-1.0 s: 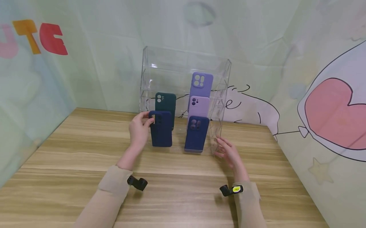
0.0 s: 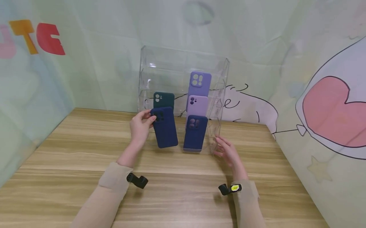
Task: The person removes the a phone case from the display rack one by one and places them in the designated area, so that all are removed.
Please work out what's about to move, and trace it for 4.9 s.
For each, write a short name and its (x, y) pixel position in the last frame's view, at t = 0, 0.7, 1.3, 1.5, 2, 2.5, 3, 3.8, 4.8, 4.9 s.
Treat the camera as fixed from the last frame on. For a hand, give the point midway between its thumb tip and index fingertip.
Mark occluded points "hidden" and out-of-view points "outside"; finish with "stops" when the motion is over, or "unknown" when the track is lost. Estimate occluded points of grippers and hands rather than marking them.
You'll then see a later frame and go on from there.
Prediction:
navy blue phone case: (164, 127) (170, 131) (177, 138) (180, 142) (185, 146) (191, 152) (197, 161) (205, 171) (213, 177) (214, 177)
left hand: (148, 113) (152, 116) (159, 122) (162, 125) (169, 129) (176, 134) (183, 141) (192, 150) (198, 157) (199, 157)

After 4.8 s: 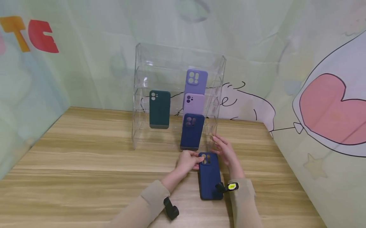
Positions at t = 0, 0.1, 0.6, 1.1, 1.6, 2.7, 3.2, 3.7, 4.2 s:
left hand: (195, 156) (195, 156) (196, 157) (195, 158) (194, 160) (185, 148) (179, 135) (178, 121) (179, 119)

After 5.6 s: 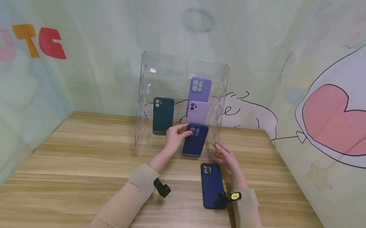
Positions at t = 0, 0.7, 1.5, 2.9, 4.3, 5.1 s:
navy blue phone case: (195, 141) (193, 138) (192, 157) (193, 180) (192, 184) (192, 185)
left hand: (184, 127) (180, 123) (179, 138) (181, 163) (181, 168) (179, 168)

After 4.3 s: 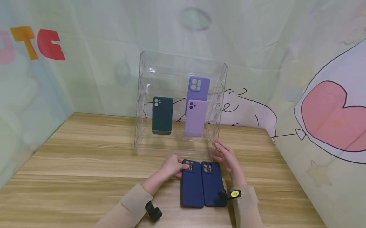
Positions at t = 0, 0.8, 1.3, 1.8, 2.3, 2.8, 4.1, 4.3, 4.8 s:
left hand: (181, 167) (178, 167) (177, 165) (174, 156) (165, 137) (155, 116) (151, 99) stops

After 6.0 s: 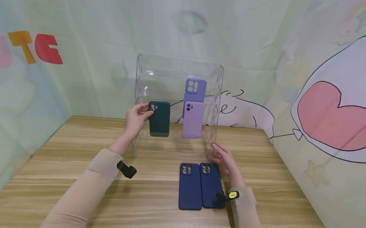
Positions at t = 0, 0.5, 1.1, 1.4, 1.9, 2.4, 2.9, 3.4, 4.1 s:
dark green phone case: (160, 118) (157, 115) (159, 121) (160, 128) (165, 145) (167, 160) (168, 169) (169, 176) (169, 182)
left hand: (146, 108) (143, 105) (144, 110) (144, 116) (150, 131) (154, 144) (155, 154) (157, 160) (158, 166)

